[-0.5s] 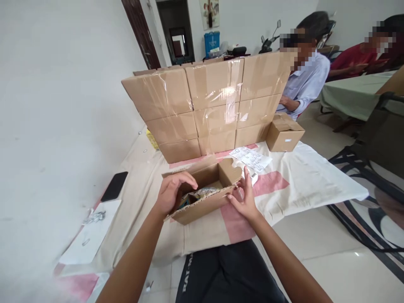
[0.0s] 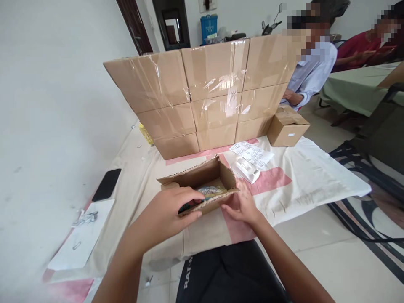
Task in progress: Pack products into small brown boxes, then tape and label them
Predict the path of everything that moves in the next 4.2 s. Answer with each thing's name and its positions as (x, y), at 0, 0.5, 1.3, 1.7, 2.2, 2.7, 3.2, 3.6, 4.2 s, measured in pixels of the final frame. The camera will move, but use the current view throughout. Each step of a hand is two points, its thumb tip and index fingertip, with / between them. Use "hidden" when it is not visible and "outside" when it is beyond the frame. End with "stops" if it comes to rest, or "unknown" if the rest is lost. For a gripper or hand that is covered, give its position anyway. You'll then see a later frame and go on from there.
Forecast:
long brown box with torn flaps: (199, 187) (200, 187) (200, 188) (202, 189) (196, 191) (197, 192) (195, 188) (195, 187) (187, 190)
left hand: (200, 209)/(203, 200) (196, 189)/(199, 191) (198, 212)/(206, 217) (203, 216)/(205, 218) (197, 190)/(203, 179) (196, 189)/(192, 173) (206, 203)/(199, 183) (206, 203)/(199, 184) (283, 246)/(289, 244)
right hand: (224, 203)/(235, 180) (227, 200)/(236, 181) (233, 202)/(229, 176) (231, 208)/(226, 179) (230, 201)/(222, 180) (223, 192)/(222, 175) (222, 188)/(219, 175) (222, 193)/(218, 188) (261, 169)/(257, 169)

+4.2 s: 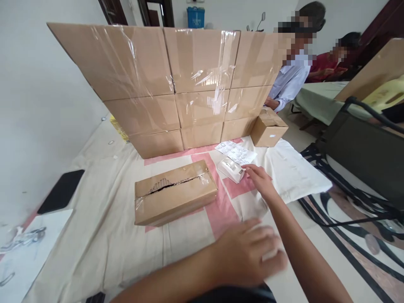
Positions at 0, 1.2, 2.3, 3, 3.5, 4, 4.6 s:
left hand: (269, 248)/(274, 245) (246, 179)/(229, 161) stops
right hand: (246, 169)/(242, 169) (241, 171)/(247, 176) (241, 174)/(249, 182) (241, 175)/(249, 183) (242, 175)/(249, 184) (243, 178)/(250, 184) (253, 179)/(257, 187)

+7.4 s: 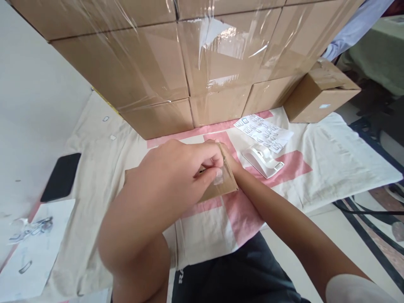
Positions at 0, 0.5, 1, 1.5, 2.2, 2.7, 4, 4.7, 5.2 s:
long brown box with torn flaps: hidden (180, 178) (177, 178) (176, 178) (177, 180) (173, 179) (164, 183) stops
piece of clear tape: hidden (220, 172) (219, 170) (217, 169) (212, 162) (213, 166) stops

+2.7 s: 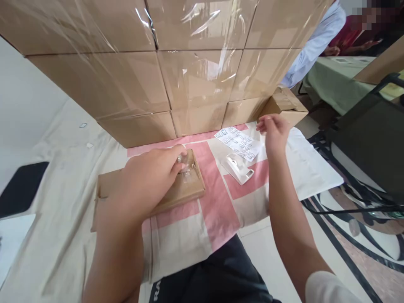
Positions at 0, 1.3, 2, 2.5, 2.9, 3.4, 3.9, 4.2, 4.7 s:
long brown box with torn flaps: (151, 187) (142, 191) (142, 191) (142, 191) (142, 191) (142, 191) (142, 191) (149, 186) (155, 185)
small label sticker: hidden hidden hidden (233, 137) (235, 140) (200, 170) (197, 179) stops
left hand: (170, 165)/(176, 170) (261, 226)/(256, 226) (260, 226)/(255, 226) (261, 226)/(256, 226) (260, 226)/(254, 227) (259, 224)/(252, 227) (122, 170)/(103, 156) (121, 163)/(110, 171) (121, 161)/(109, 170)
right hand: (261, 123)/(255, 126) (230, 143)/(223, 145) (226, 145)/(217, 143) (230, 135)/(233, 134) (235, 139)/(235, 136) (203, 172)/(197, 174) (199, 182)/(197, 184) (199, 189)/(196, 190) (204, 177)/(199, 180)

